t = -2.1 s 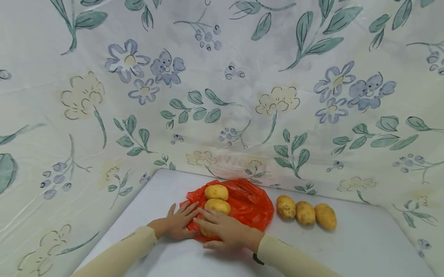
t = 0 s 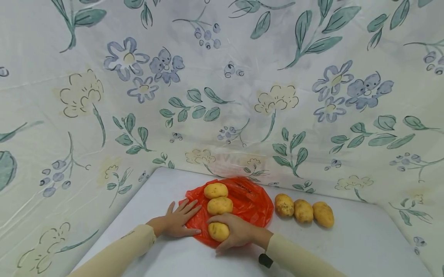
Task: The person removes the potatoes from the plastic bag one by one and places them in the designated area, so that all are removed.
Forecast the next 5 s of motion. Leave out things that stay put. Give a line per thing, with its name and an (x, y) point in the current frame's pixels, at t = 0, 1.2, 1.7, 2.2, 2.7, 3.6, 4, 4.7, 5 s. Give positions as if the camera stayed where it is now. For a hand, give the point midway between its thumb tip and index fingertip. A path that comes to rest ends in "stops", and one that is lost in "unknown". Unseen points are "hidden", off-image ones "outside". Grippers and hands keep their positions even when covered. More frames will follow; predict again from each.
yellow potato: (219, 230) (263, 202) (276, 202) (280, 212) (283, 218) (286, 226) (287, 229) (286, 233) (286, 233)
right hand: (200, 233) (242, 200) (254, 201) (260, 209) (263, 214) (266, 221) (267, 224) stops

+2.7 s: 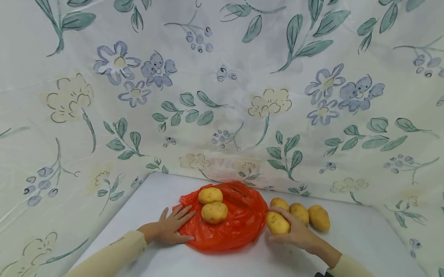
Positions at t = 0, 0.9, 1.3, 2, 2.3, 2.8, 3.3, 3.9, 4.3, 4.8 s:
yellow potato: (278, 223) (284, 232) (285, 236) (283, 240) (283, 239) (279, 241) (280, 241) (279, 243) (279, 248) (279, 248)
right hand: (258, 219) (261, 226) (263, 229) (263, 232) (263, 232) (261, 233) (262, 234) (265, 232) (273, 223) (300, 212)

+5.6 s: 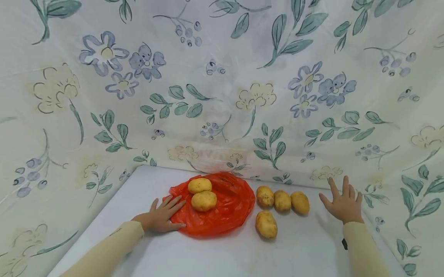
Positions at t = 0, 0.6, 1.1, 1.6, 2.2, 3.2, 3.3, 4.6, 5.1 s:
yellow potato: (204, 201) (204, 201) (204, 201) (204, 201) (204, 201) (197, 202) (197, 202) (194, 206) (196, 201)
right hand: (310, 185) (283, 174) (247, 167) (217, 168) (200, 173) (179, 201) (179, 202) (178, 205) (182, 201)

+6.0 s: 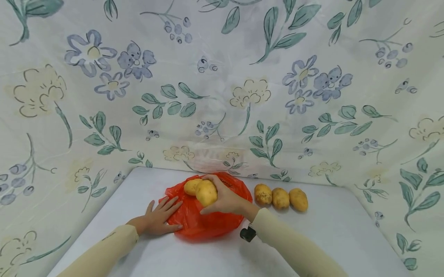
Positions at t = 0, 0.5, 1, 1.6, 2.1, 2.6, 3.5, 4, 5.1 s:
yellow potato: (206, 193) (218, 191) (236, 191) (269, 195) (281, 204) (283, 214) (285, 219) stops
right hand: (190, 193) (201, 191) (220, 189) (252, 192) (265, 201) (267, 209) (268, 216) (268, 216) (289, 195)

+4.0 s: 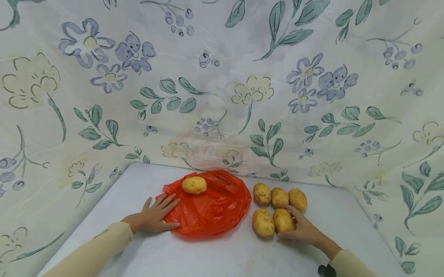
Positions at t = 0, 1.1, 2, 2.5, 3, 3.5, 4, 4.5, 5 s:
right hand: (267, 216) (289, 195) (264, 187) (242, 183) (224, 183) unknown

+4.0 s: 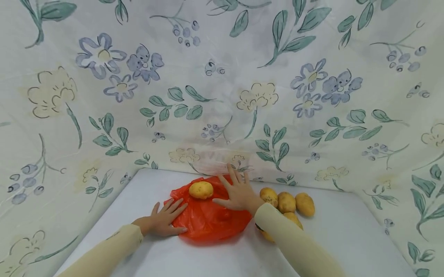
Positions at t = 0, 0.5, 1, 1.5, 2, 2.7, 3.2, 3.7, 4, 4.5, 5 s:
yellow potato: (201, 190) (201, 190) (201, 190) (198, 190) (199, 193) (198, 201) (199, 199) (199, 196) (202, 193) (208, 187) (224, 184)
right hand: (205, 184) (195, 181) unknown

